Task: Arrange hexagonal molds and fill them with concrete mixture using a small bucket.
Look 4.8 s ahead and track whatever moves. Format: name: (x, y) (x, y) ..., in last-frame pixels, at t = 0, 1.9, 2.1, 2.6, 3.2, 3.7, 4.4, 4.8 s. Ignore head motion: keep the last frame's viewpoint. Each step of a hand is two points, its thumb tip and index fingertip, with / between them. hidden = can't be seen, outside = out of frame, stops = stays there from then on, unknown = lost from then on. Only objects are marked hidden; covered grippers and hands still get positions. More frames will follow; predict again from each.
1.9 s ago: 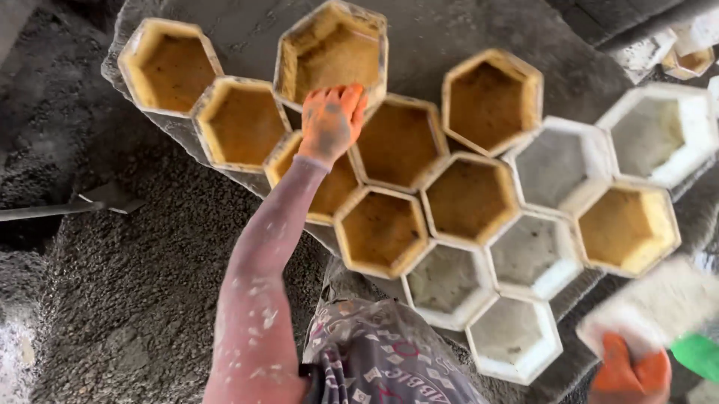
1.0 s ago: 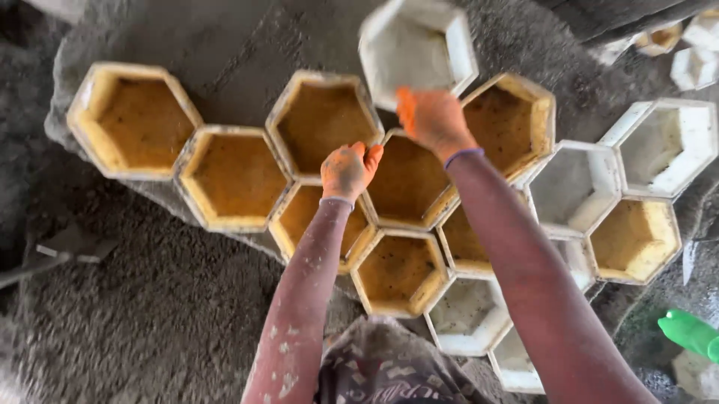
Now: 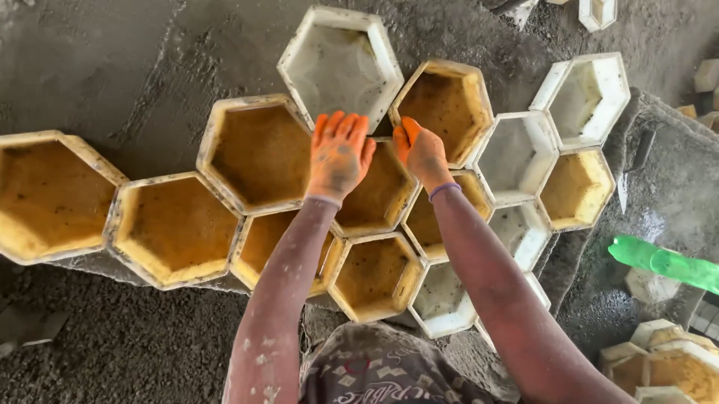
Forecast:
white hexagonal mold: (340, 70) (350, 83) stops
pale yellow hexagonal mold: hidden hidden hidden hidden hidden hidden outside (587, 389)
left hand: (372, 139)/(363, 116) (375, 360)/(372, 356) (410, 369)/(407, 366) (471, 360)/(469, 349) (503, 334)/(501, 324) outside outside outside
right hand: (399, 130)/(402, 125) (509, 299)/(508, 288) (534, 322)/(527, 311) (543, 394)/(541, 381) outside outside outside outside

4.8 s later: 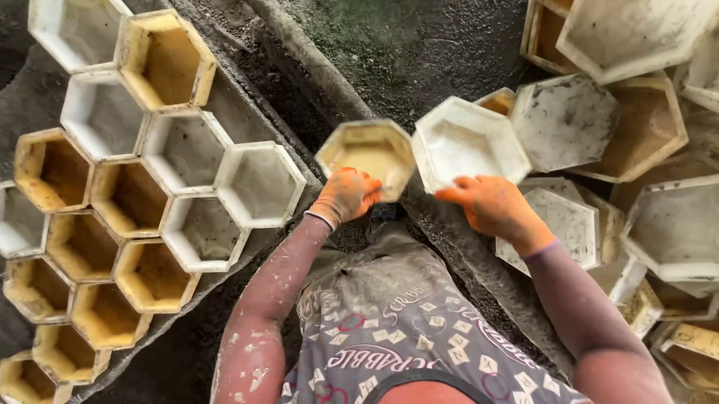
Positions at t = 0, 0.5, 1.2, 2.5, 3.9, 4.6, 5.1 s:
pale yellow hexagonal mold: (366, 159) (383, 138) (256, 99) (227, 168) outside outside outside
white hexagonal mold: (470, 146) (456, 183) (348, 156) (312, 206) outside outside outside
yellow hexagonal mold: (497, 103) (497, 103) (497, 103) (407, 134) (212, 140) (91, 226) (176, 192)
pale yellow hexagonal mold: hidden hidden hidden (483, 134) hidden (47, 187) (129, 149)
left hand: (383, 203)/(375, 194) (414, 156)/(407, 149) (311, 148)/(299, 142) (274, 200)/(262, 184) outside outside outside
right hand: (460, 203)/(437, 197) (445, 247)/(445, 247) (468, 145)/(480, 133) (434, 138)/(467, 127) (212, 131)/(201, 121) (78, 220)/(73, 211) (158, 191)/(152, 174)

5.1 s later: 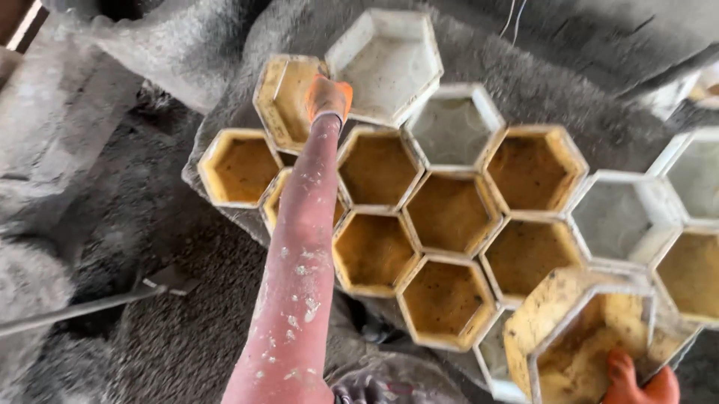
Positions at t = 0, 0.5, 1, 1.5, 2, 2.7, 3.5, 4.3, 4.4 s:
pale yellow hexagonal mold: (292, 101) (305, 108) (311, 125) stops
white hexagonal mold: (384, 67) (382, 76) (380, 81) (376, 86) stops
yellow hexagonal mold: (584, 342) (563, 370) (483, 260) (418, 144) (327, 18) (306, 29) (306, 41) (309, 48) (309, 48)
pale yellow hexagonal mold: (672, 337) (656, 370) (571, 232) (518, 110) outside outside outside (376, 9) (376, 9)
left hand: (339, 84)/(328, 83) (359, 104)/(352, 106) (355, 108)/(346, 117) (325, 145)/(329, 130) (286, 32)/(283, 24) (276, 49)/(275, 61) (280, 57)/(276, 68) (291, 50)/(275, 35) (314, 52)/(298, 25)
right hand: (618, 362)/(630, 346) (635, 389)/(647, 373) (512, 255)/(525, 243) (463, 129)/(480, 114) (379, 6)/outside (336, 2)/outside (337, 29)/(352, 11) (327, 60)/(337, 39) (328, 101)/(338, 81)

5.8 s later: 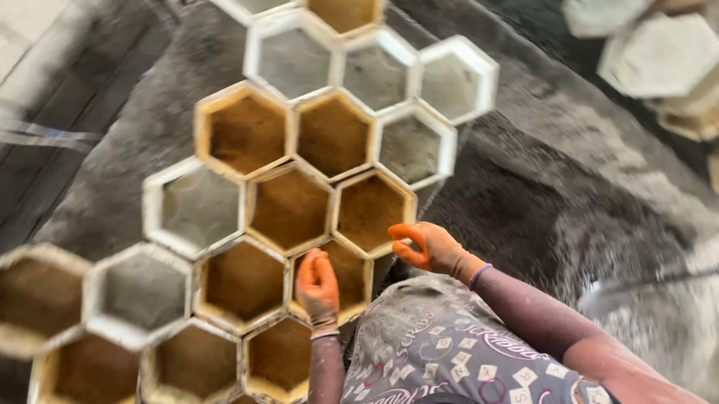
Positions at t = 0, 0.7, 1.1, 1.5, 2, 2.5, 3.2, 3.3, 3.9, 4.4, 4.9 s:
white hexagonal mold: (665, 56) (665, 56) (665, 56) (665, 56) (665, 56) (675, 42) (551, 34) (552, 34) (572, 27) (533, 35) (533, 23)
white hexagonal mold: hidden hidden (607, 59) (607, 59) (607, 59) (607, 59) (617, 77) (617, 77) (607, 106) (601, 60) (580, 53)
left hand: (318, 260)/(316, 254) (415, 202)/(411, 195) (500, 152)/(495, 146) (523, 109)/(518, 105) (642, 68)/(628, 54) (700, 41)/(678, 31) (587, 41)/(574, 43) (591, 38)/(578, 42) (611, 26)/(596, 33) (596, 32)/(575, 33) (585, 24)/(572, 24)
right hand: (398, 246)/(394, 230) (512, 200)/(507, 192) (595, 144)/(592, 138) (652, 126)/(651, 126) (680, 88)/(671, 93) (669, 59)/(656, 63) (608, 66)/(615, 64) (612, 66)/(615, 67) (677, 79)/(666, 81) (628, 56)/(637, 57) outside

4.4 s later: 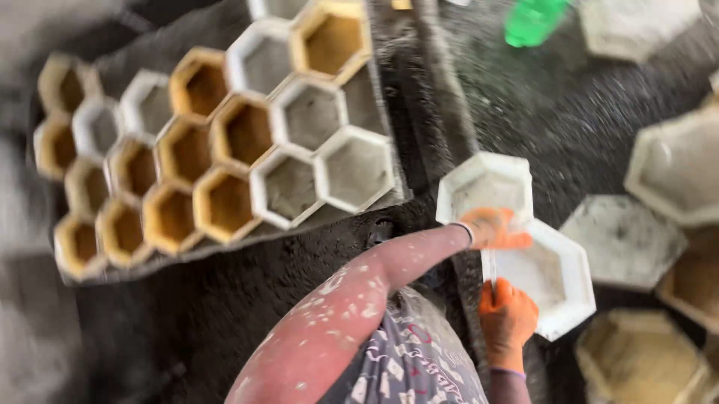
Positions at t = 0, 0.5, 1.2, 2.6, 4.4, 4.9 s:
white hexagonal mold: (485, 193) (452, 174) (427, 177) (424, 201) (121, 147) (88, 41)
white hexagonal mold: (539, 278) (512, 248) (454, 252) (465, 283) (193, 136) (138, 16)
stained white hexagonal mold: (620, 241) (620, 241) (603, 236) (522, 200) (398, 181) (358, 168)
white hexagonal mold: (680, 166) (680, 166) (680, 166) (614, 150) (424, 155) (384, 121)
left hand: (522, 240)/(514, 225) (483, 216)/(477, 206) (441, 226)/(440, 204) (437, 243)/(434, 229) (147, 150)/(138, 142) (105, 28)/(102, 25)
right hand: (489, 283)/(497, 293) (516, 309)/(524, 292) (606, 260)/(608, 254) (554, 178)/(556, 176) (412, 183)/(429, 172) unknown

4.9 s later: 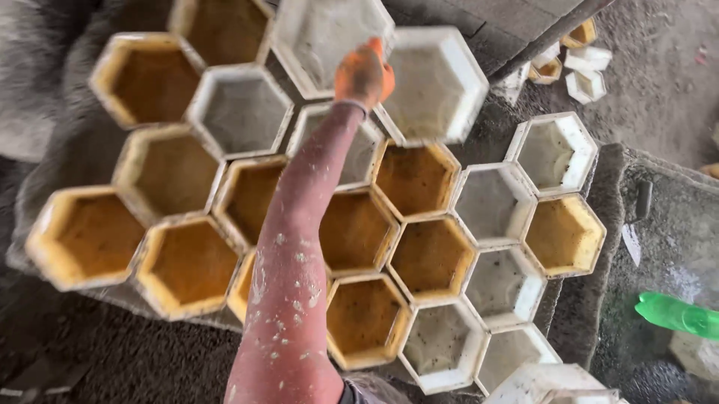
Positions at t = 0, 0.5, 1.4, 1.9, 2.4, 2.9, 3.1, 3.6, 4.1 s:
white hexagonal mold: (331, 39) (311, 58) stops
white hexagonal mold: (429, 85) (397, 86) (391, 84) stops
stained white hexagonal mold: outside (529, 376) (528, 198) (482, 118) (496, 120) (488, 118) (502, 123) (528, 154) (528, 154)
white hexagonal mold: outside (640, 402) (582, 278) (567, 377) (544, 396) outside outside outside outside
left hand: (383, 63)/(377, 52) (359, 84)/(351, 79) (474, 177)/(483, 147) (460, 94)/(457, 86) (487, 129)/(490, 107) (500, 174)/(507, 170) (509, 186)/(525, 174) (437, 271)/(436, 250) (424, 363)/(424, 342)

